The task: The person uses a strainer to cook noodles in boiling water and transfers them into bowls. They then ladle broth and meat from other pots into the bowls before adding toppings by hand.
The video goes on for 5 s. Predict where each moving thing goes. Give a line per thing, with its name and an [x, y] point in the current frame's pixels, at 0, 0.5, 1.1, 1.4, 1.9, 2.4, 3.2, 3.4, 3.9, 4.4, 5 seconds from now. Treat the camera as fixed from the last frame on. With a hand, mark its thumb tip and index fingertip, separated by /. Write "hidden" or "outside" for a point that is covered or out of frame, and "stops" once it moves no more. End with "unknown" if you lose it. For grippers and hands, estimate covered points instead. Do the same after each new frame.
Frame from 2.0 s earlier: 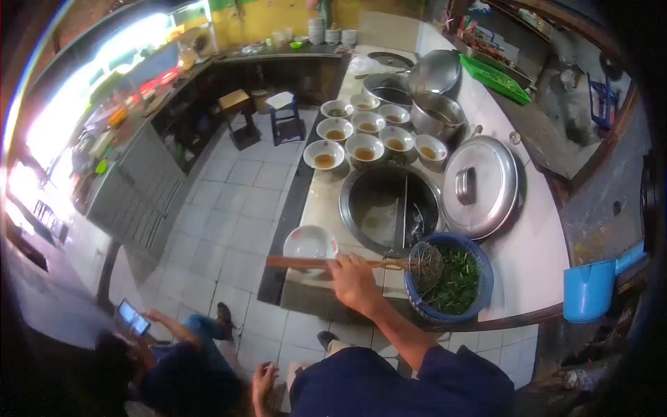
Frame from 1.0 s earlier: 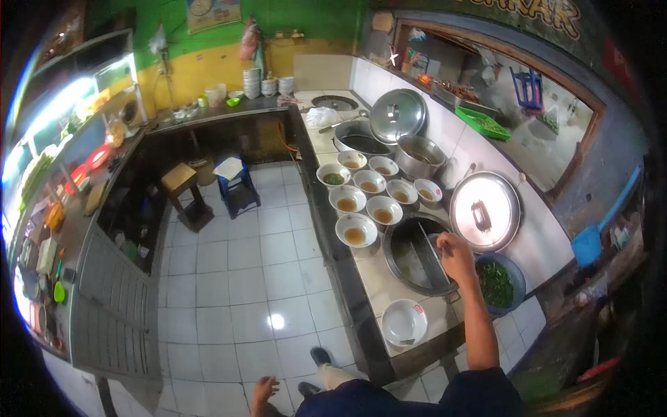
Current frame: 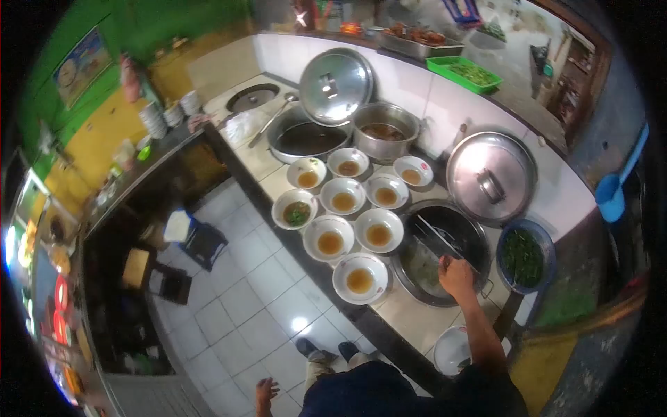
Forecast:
wire strainer with wooden handle: [440, 268] [433, 271] [446, 268] [447, 264] [443, 271] [453, 272] [452, 275] [456, 276] [455, 272] [455, 263] [439, 269]
left hand: [270, 379]/[271, 380] [254, 330]/[257, 334] [272, 316]/[274, 317] [280, 339]/[282, 338] [282, 315]/[282, 318] [285, 320]/[285, 322] [287, 320]/[288, 323] [288, 320]/[288, 323] [287, 318]/[287, 321] [276, 324]/[277, 327] [280, 319]/[280, 322]
right hand: [443, 262]/[447, 263] [442, 259]/[440, 262] [452, 258]/[452, 259] [457, 256]/[455, 259] [456, 277]/[457, 276] [471, 292]/[473, 291] [462, 298]/[463, 300] [470, 302]/[470, 305] [448, 297]/[449, 294] [457, 260]/[455, 263] [448, 269]/[449, 268]

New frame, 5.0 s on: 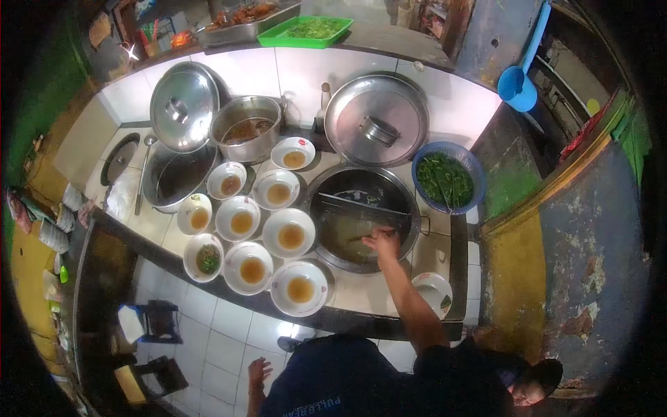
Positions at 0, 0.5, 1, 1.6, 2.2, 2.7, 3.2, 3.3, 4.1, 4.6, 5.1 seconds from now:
wire strainer with wooden handle: [367, 237] [375, 244] [382, 245] [370, 257] [381, 236] [353, 236] [369, 240] [373, 239] [382, 248] [379, 259] [376, 244]
portion of yellow noodles: hidden [338, 227] [348, 240] [340, 237] [352, 240] hidden hidden hidden hidden [353, 236] [338, 227]
left hand: [261, 358]/[264, 359] [264, 357]/[267, 358] [265, 359]/[267, 359] [266, 355]/[269, 356] [262, 364]/[264, 364] [263, 364]/[266, 364] [266, 360]/[270, 361] [268, 361]/[271, 361] [272, 357]/[276, 359] stops
right hand: [376, 233]/[376, 231] [413, 252]/[414, 251] [411, 236]/[411, 237] [391, 278]/[391, 279] [385, 224]/[385, 226] [357, 232]/[360, 228] [411, 246]/[413, 245] [416, 245]/[418, 244] [409, 254]/[412, 255] [394, 276]/[394, 277] [417, 257]/[421, 257]

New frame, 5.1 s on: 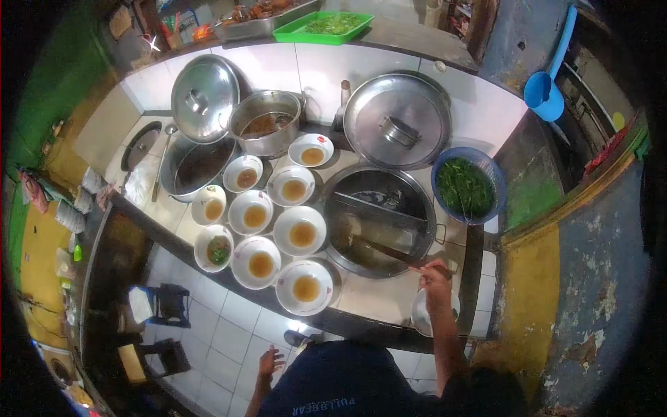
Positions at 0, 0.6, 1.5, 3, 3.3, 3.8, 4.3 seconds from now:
wire strainer with wooden handle: [386, 250] [382, 261] [358, 286] [350, 290] stops
portion of yellow noodles: [348, 229] [356, 240] [372, 238] stops
left hand: [273, 347]/[278, 352] [275, 354]/[278, 353] [355, 315]/[359, 308] [325, 343]/[326, 322] stops
right hand: [426, 268]/[430, 268] [398, 272]/[399, 273] [370, 325]/[365, 318] [387, 269]/[391, 269] [386, 247]/[387, 244] [357, 250]/[361, 244] [354, 249]/[360, 247]

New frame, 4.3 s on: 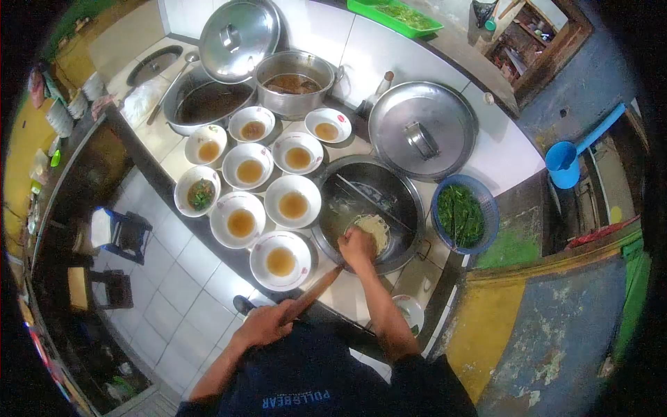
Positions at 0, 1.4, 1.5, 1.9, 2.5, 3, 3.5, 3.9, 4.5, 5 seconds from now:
wire strainer with wooden handle: [328, 279] [326, 278] [326, 278] [326, 277] [326, 278] [352, 263] [380, 256] [377, 252] [375, 242] [372, 251]
left hand: [291, 327]/[293, 306] [289, 325]/[292, 304] [288, 325]/[291, 305] [288, 324]/[292, 304] [294, 324]/[295, 304] [342, 294]/[342, 308] [258, 308]/[256, 318] [220, 316]/[225, 319] [228, 320]/[231, 321] [231, 314]/[234, 318]
right hand: [343, 237]/[349, 237] [378, 227]/[375, 222] [378, 228]/[374, 222] [373, 225]/[375, 226] [379, 218]/[380, 217] [358, 283]/[358, 271] [389, 253]/[386, 251] [401, 260]/[398, 254] [401, 264]/[400, 257] [393, 270]/[397, 265]

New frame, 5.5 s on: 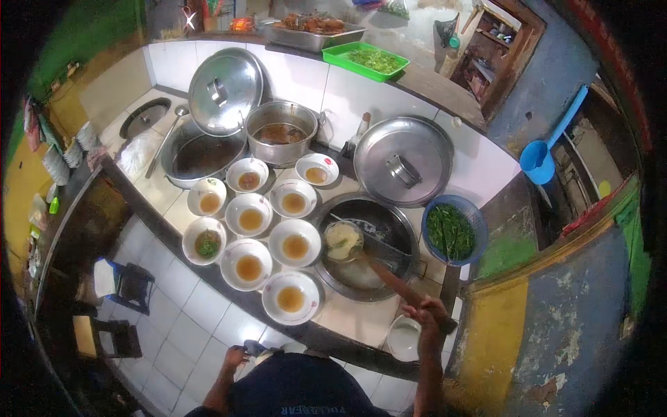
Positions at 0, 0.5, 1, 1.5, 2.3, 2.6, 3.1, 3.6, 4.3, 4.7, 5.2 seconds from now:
wire strainer with wooden handle: [386, 274] [377, 284] [375, 288] [378, 283] [381, 289] [390, 273] [270, 246] [206, 275] [324, 247] [349, 268] [338, 266]
portion of yellow noodles: [342, 240] [341, 251] [340, 252] [342, 247] [349, 249] [353, 238] [241, 211] [206, 242] stops
left hand: [245, 347]/[247, 349] [244, 342]/[246, 343] [245, 343]/[249, 344] [246, 343]/[248, 347] [246, 350]/[251, 351] [242, 352]/[245, 354] [236, 357]/[240, 361] [224, 354]/[231, 356] [204, 273]/[197, 259] [208, 293]/[209, 288] [235, 377]/[239, 376]
right hand: [420, 310]/[421, 305] [402, 316]/[404, 311] [406, 321]/[402, 321] [412, 321]/[411, 320] [403, 323]/[407, 320] [441, 313]/[441, 308] [332, 278]/[333, 279] [257, 327]/[250, 324] [423, 295]/[423, 287] [387, 280]/[387, 279] [346, 273]/[346, 273]

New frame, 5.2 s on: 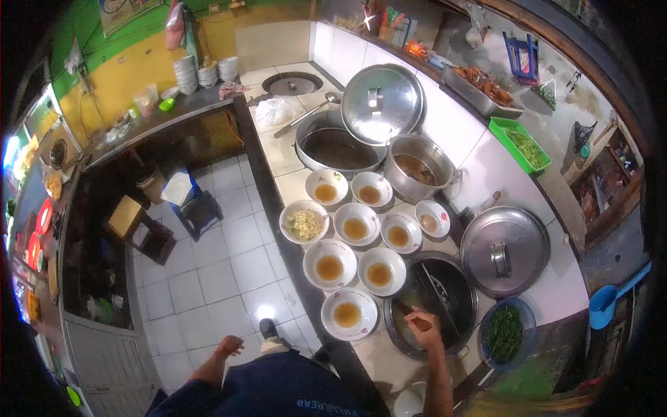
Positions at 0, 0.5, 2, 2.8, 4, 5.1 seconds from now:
wire strainer with wooden handle: [409, 312] [420, 337] [424, 322] [428, 337] [430, 333] [427, 347]
left hand: [240, 341]/[244, 343] [258, 329]/[259, 329] [253, 335]/[256, 338] [260, 329]/[262, 328] stops
right hand: [411, 321]/[410, 321] [433, 349]/[433, 346] [446, 320]/[445, 323] [443, 362]/[444, 359] [449, 361]/[449, 358] [433, 363]/[432, 364]

